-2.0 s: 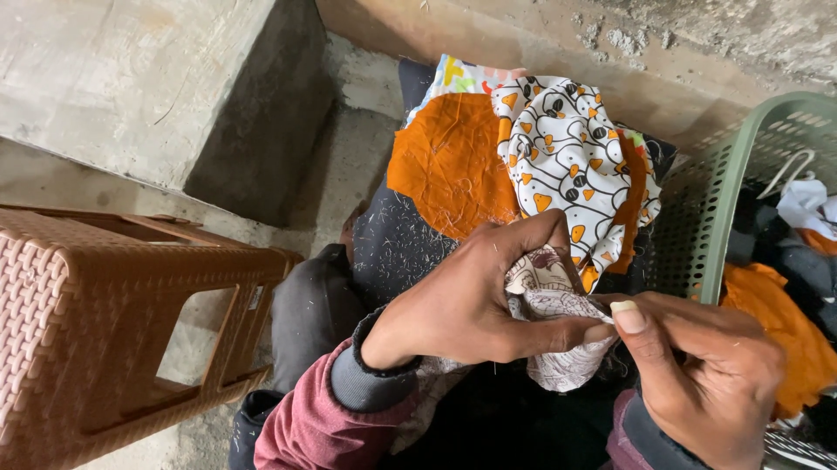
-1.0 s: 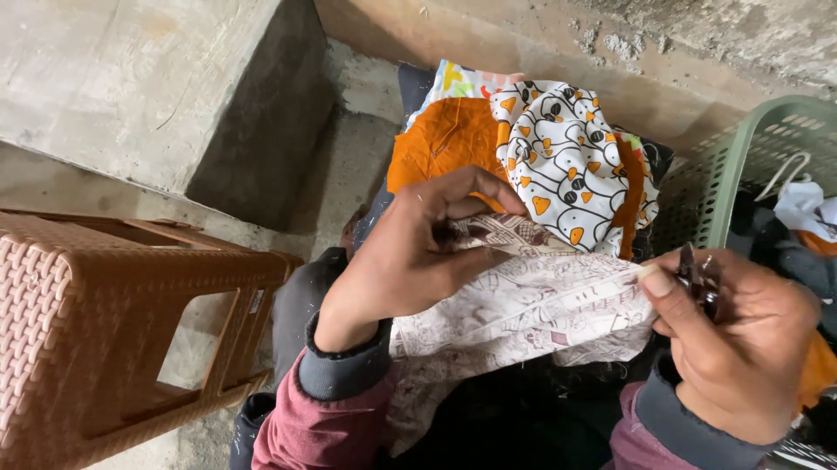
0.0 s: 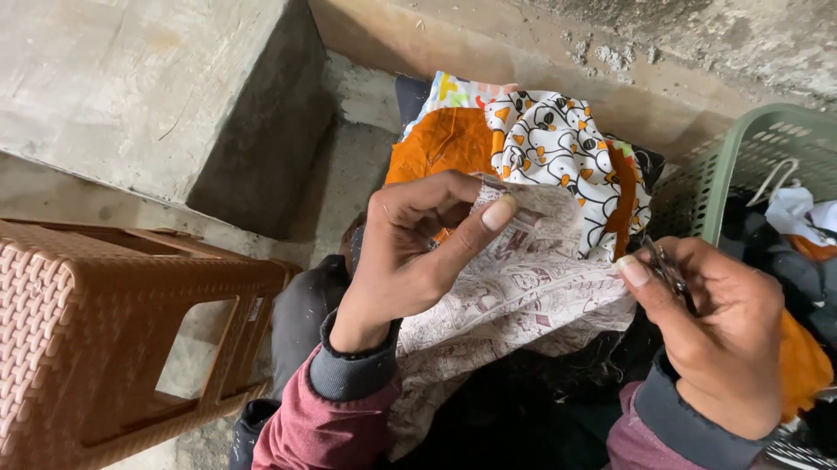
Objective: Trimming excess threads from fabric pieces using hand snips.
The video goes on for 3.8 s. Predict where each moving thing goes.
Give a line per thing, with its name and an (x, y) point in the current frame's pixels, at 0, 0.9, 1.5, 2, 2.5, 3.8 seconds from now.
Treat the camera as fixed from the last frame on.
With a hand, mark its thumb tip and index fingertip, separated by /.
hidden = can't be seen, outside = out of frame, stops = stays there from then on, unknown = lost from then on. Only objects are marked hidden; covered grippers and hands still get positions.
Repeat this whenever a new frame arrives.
beige comic-print fabric piece: (510, 294) (521, 312) (518, 296) (519, 301) (510, 297) (507, 322)
metal thread snips: (667, 272) (650, 253) (713, 263) (742, 265) (743, 261) outside
left hand: (507, 212)/(501, 229) (559, 278)/(570, 273) (545, 287)/(550, 256) (539, 279)/(545, 267) (531, 241)/(535, 242) (490, 306)/(447, 307)
right hand: (626, 265)/(633, 271) (601, 268)/(582, 218) (624, 264)/(637, 238) (646, 264)/(665, 236) (646, 258)/(667, 236) (679, 222)/(705, 207)

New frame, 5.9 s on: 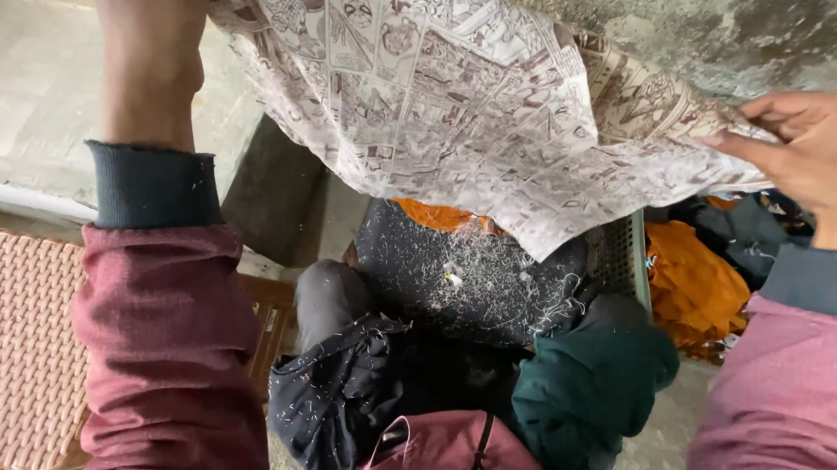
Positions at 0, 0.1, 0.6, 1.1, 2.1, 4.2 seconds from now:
beige comic-print fabric piece: (458, 111) (454, 104) (454, 191) (455, 299) (459, 292) (466, 137)
right hand: (706, 140)/(726, 130) (726, 129)/(757, 113) (682, 204)/(684, 194) (641, 346)/(627, 338) (473, 416)/(466, 404) unknown

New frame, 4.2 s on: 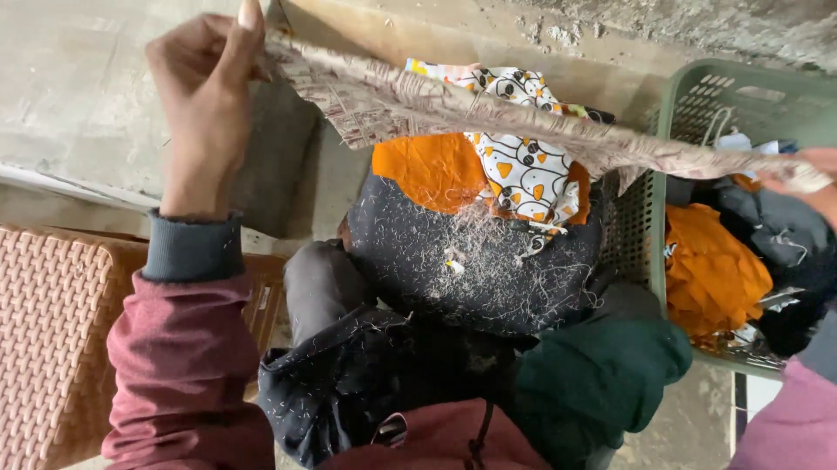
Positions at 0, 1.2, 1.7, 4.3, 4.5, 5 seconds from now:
beige comic-print fabric piece: (484, 117) (490, 204) (485, 204) (493, 151) (476, 211) (484, 224)
left hand: (252, 18)/(265, 47) (228, 177)/(241, 192) (186, 176)/(172, 173) (271, 156)/(264, 163) (319, 249)/(311, 249) (350, 223)/(352, 213)

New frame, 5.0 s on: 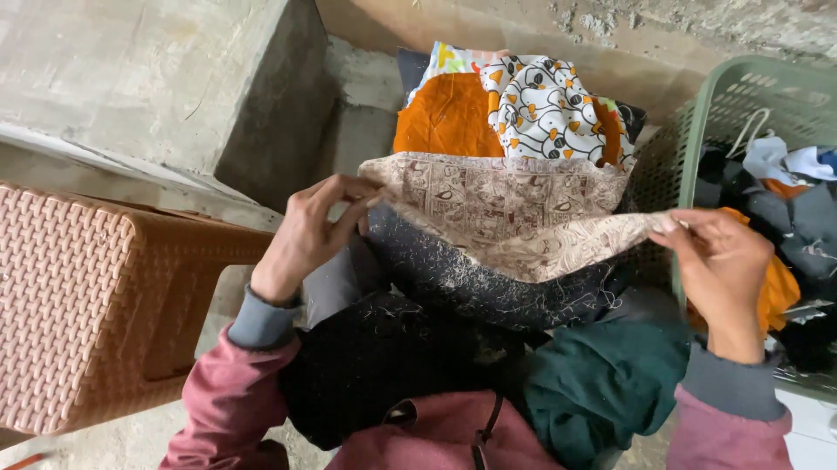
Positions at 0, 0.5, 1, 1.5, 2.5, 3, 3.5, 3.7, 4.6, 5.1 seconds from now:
beige comic-print fabric piece: (510, 213) (513, 220) (484, 197) (449, 199) (451, 188) (479, 159) (479, 123) (471, 177) (445, 206) (449, 208)
left hand: (375, 204)/(377, 194) (532, 188)/(530, 177) (519, 128)/(511, 121) (444, 116)/(429, 109) (366, 121)/(351, 117) (360, 100)/(349, 102) (384, 105)/(377, 104) (398, 216)/(397, 209) (394, 178)/(376, 164) (432, 197)/(420, 176)
right hand: (664, 225)/(667, 218) (539, 157)/(533, 145) (527, 235)/(518, 189) (498, 254)/(500, 242) (563, 201)/(574, 207) (611, 153)/(641, 126) (615, 113)/(622, 105) (570, 216)/(567, 212) (508, 165)/(519, 154) (495, 209)/(511, 224)

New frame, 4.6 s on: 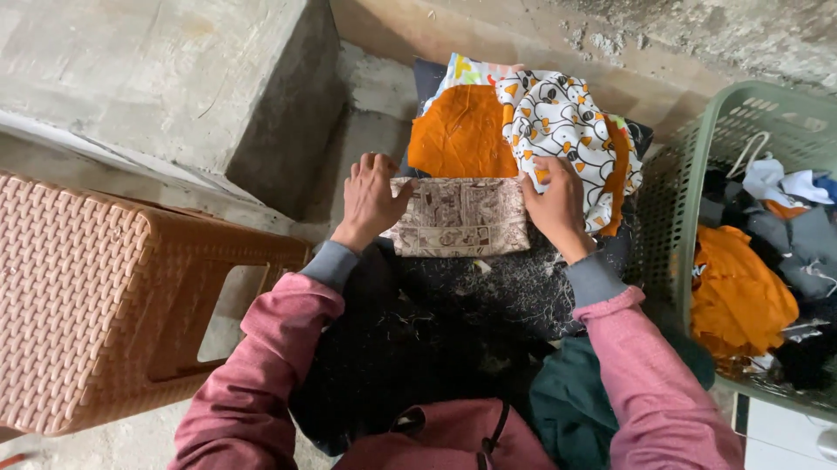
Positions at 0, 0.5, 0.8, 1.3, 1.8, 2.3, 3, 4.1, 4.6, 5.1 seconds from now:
beige comic-print fabric piece: (460, 217) (463, 219) (463, 208) (496, 157) (515, 199) (490, 226) (495, 233) (491, 219) (485, 234) (494, 81)
left hand: (411, 188)/(393, 173) (447, 207)/(435, 186) (457, 209)/(424, 205) (460, 205)/(449, 213) (502, 230)/(516, 222) (493, 197)/(508, 194) (486, 184)/(510, 196) (465, 169)/(493, 181) (478, 178)/(460, 183) (493, 48)/(496, 42)
right hand: (524, 179)/(535, 168) (508, 221)/(523, 237) (514, 202)/(522, 205) (572, 133)/(573, 131) (557, 135)/(549, 127) (515, 288)/(508, 283) (533, 229)/(536, 212) (542, 253)/(528, 218) (511, 235)/(511, 233) (513, 260)/(516, 244)

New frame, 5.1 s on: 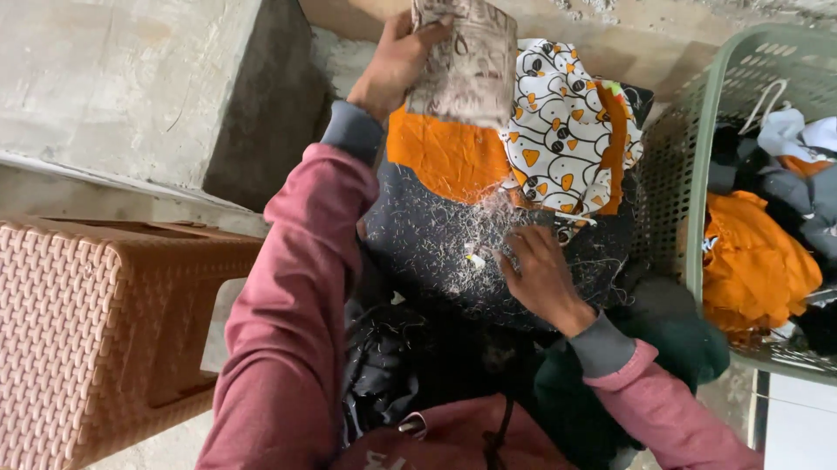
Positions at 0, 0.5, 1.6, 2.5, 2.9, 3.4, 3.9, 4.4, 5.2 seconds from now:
beige comic-print fabric piece: (462, 63) (452, 75) (448, 80) stops
left hand: (453, 27)/(457, 18) (446, 90)/(425, 56) (492, 270)/(495, 266) (478, 275)/(482, 269) (476, 254)/(483, 239) (495, 342)/(500, 334) (505, 282)/(510, 272) (480, 349)/(490, 344) (511, 301)/(527, 276)
right hand: (499, 256)/(502, 239) (468, 221)/(481, 192) (494, 228)/(504, 213) (504, 227)/(501, 223) (506, 283)/(505, 280) (497, 330)/(500, 321) (540, 302)/(554, 291) (519, 319)/(519, 317) (472, 388)/(471, 378)

